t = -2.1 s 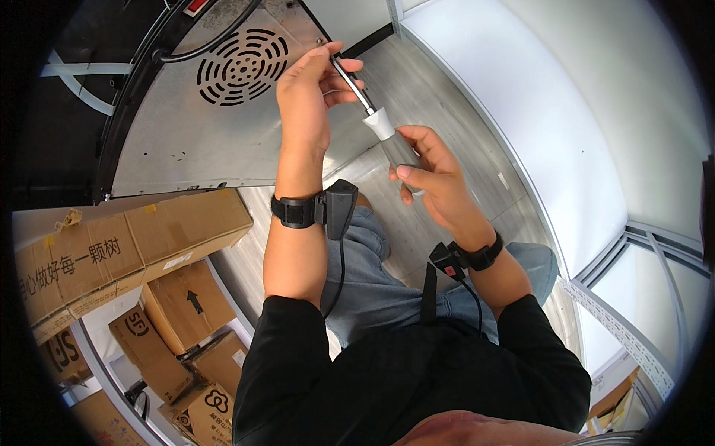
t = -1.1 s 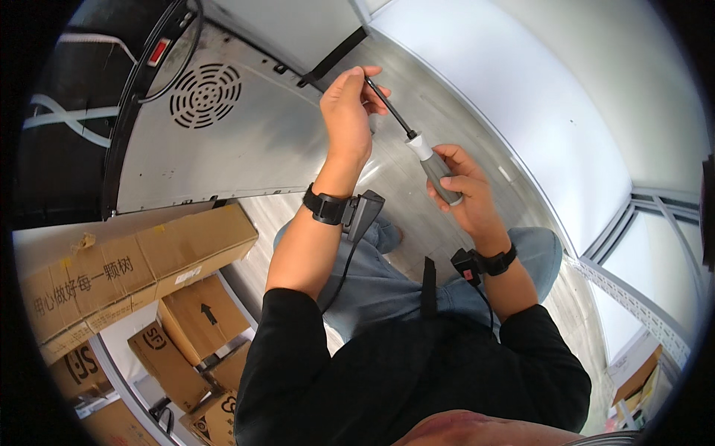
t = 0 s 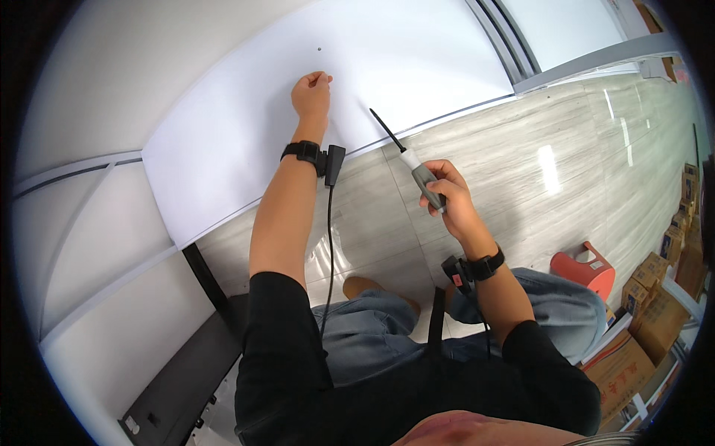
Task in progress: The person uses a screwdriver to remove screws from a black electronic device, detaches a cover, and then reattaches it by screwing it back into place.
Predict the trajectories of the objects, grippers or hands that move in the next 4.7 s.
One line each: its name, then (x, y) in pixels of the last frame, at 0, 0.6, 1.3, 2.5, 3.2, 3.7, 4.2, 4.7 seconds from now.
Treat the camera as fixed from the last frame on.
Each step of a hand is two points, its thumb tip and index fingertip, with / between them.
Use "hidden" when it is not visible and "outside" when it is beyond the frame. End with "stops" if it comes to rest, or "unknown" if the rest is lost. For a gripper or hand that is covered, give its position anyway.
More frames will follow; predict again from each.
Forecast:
screwdriver with grey and white handle: (410, 158) (402, 152) (275, 304) (251, 372) (246, 371) (251, 376) (246, 369) (248, 368)
left hand: (324, 74)/(325, 75) (321, 65)/(320, 61) (226, 308)/(225, 294) (214, 371)/(210, 362) (212, 370)/(208, 362) stops
right hand: (431, 183)/(423, 168) (423, 177)/(415, 162) (302, 306)/(291, 301) (269, 380)/(257, 368) (260, 375)/(253, 368) (275, 393)/(255, 373) (279, 380)/(248, 372) (280, 380)/(251, 364)

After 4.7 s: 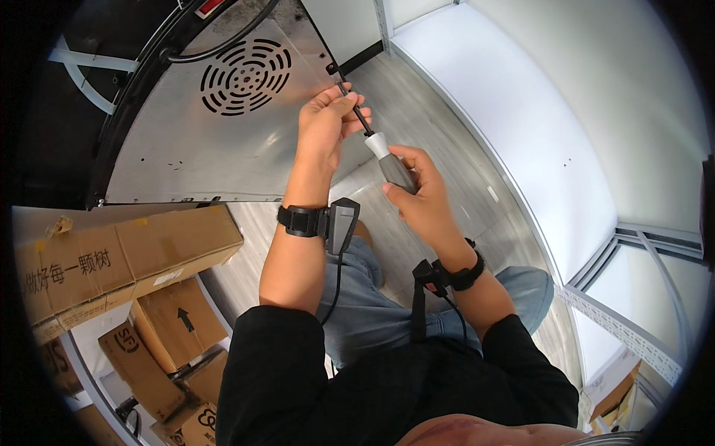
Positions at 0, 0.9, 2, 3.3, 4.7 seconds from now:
screwdriver with grey and white handle: (377, 144) (376, 147) (376, 146) (517, 194) (529, 214)
small metal screw: (338, 83) (339, 81) (339, 81) (511, 129) (544, 162)
left hand: (352, 95)/(351, 88) (356, 92)/(353, 88) (348, 94)/(350, 88) (531, 135)/(533, 138) (538, 146)/(539, 143)
right hand: (385, 187)/(391, 150) (375, 182)/(388, 151) (392, 165)/(384, 153) (520, 215)/(512, 202) (523, 230)/(522, 220)

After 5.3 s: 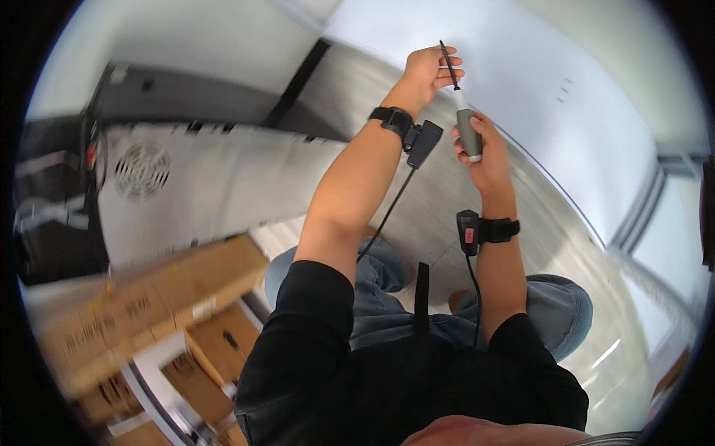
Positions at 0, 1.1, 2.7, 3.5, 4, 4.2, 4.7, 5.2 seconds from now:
screwdriver with grey and white handle: (460, 99) (314, 217) (319, 208) stops
small metal screw: hidden (273, 175) (265, 178) (260, 185) (255, 193) (253, 198) (249, 204) (246, 209)
left hand: (440, 52)/(455, 55) (273, 181)/(285, 170) (285, 172)/(286, 172) (286, 170)/(287, 169) stops
right hand: (477, 122)/(464, 117) (334, 246)/(325, 227) (331, 242)/(334, 211) (333, 236)/(338, 211) (332, 235)/(335, 211) (330, 236)/(331, 212) (328, 235)/(331, 210) (334, 230)/(334, 211)

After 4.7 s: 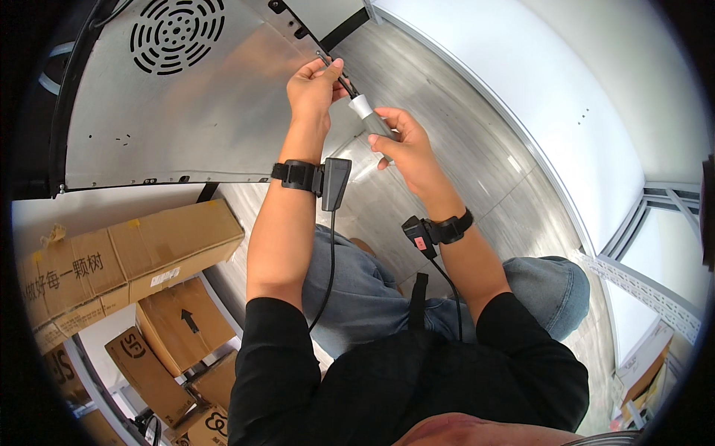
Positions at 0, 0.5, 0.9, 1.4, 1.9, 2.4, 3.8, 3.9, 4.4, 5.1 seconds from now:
screwdriver with grey and white handle: (361, 106) (361, 107) (362, 106) (364, 107) (459, 105) (548, 158) (504, 122) (477, 124) (395, 139) (387, 129)
small metal screw: (318, 52) (317, 53) (318, 52) (319, 52) (456, 46) (591, 118) (604, 134) stops
left hand: (337, 61)/(335, 63) (333, 62)/(333, 60) (328, 63)/(331, 59) (318, 57)/(328, 56) (411, 47)/(415, 42) (545, 98)/(544, 101) (488, 75)/(496, 82) (455, 69)/(465, 74) (349, 92)/(364, 89) (350, 82)/(365, 79)
right hand: (374, 133)/(375, 113) (379, 131)/(376, 117) (382, 128)/(373, 117) (374, 138)/(378, 113) (481, 128)/(472, 114) (552, 175)/(548, 165) (509, 153)/(506, 142) (491, 148)/(485, 136) (421, 149)/(408, 142) (409, 146)/(400, 137)

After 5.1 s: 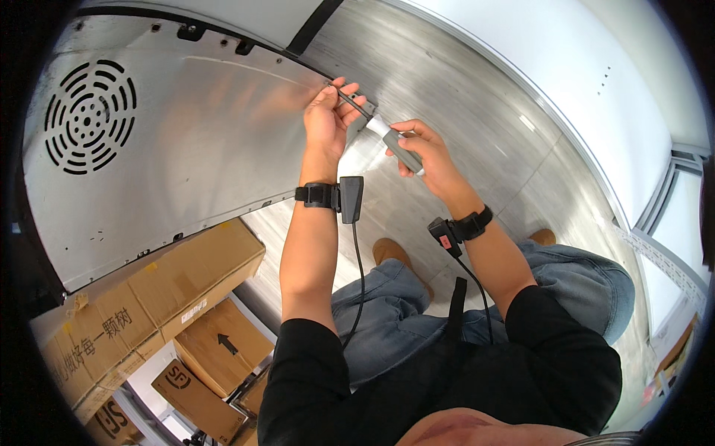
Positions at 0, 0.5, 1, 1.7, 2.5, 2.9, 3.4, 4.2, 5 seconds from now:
screwdriver with grey and white handle: (378, 126) (378, 126) (377, 123) (373, 126) (373, 125) (373, 124) (375, 122) (405, 124) (555, 163)
small metal screw: (327, 81) (324, 81) (324, 81) (321, 83) (319, 80) (319, 81) (312, 83) (355, 81) (541, 86)
left hand: (330, 88)/(344, 80) (328, 86)/(343, 78) (331, 86)/(345, 87) (336, 83)/(342, 83) (342, 84)/(343, 83) (342, 84)/(342, 82) (344, 82)/(342, 82) (359, 74)/(367, 73) (571, 87)/(571, 92)
right hand: (403, 138)/(392, 131) (404, 138)/(392, 129) (394, 146)/(390, 129) (389, 142)/(385, 134) (386, 147)/(388, 133) (390, 137)/(386, 133) (396, 137)/(387, 127) (419, 147)/(417, 128) (556, 186)/(555, 175)

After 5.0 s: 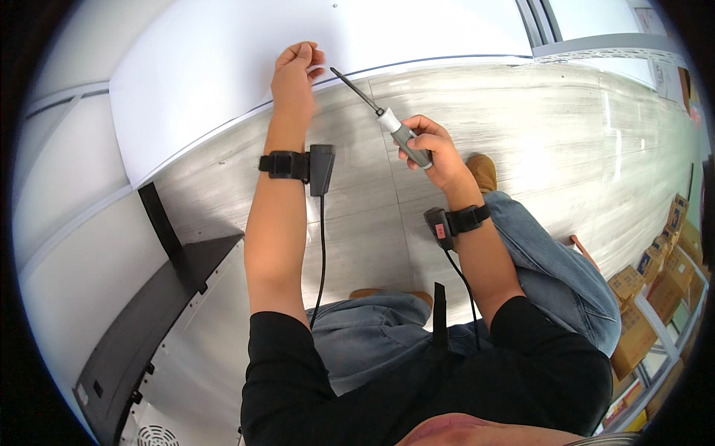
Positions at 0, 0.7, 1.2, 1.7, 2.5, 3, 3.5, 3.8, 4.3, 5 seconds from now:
screwdriver with grey and white handle: (388, 120) (405, 111) (342, 144) (287, 234) (277, 236) stops
small metal screw: (221, 193) (337, 20) (309, 68) (282, 128) stops
left hand: (313, 45)/(322, 45) (332, 26)/(330, 23) (268, 121)/(280, 111) (245, 239)/(246, 229) (239, 235)/(241, 229) (239, 235)/(240, 229) (237, 239)/(240, 233) (239, 231)/(242, 234) stops
right hand: (410, 141)/(402, 129) (421, 135)/(412, 123) (357, 162)/(351, 152) (298, 235)/(295, 230) (289, 237)/(285, 232) (288, 236)/(285, 233) (287, 241)/(283, 236) (295, 241)/(282, 228) (288, 243)/(291, 237) (286, 241)/(291, 234)

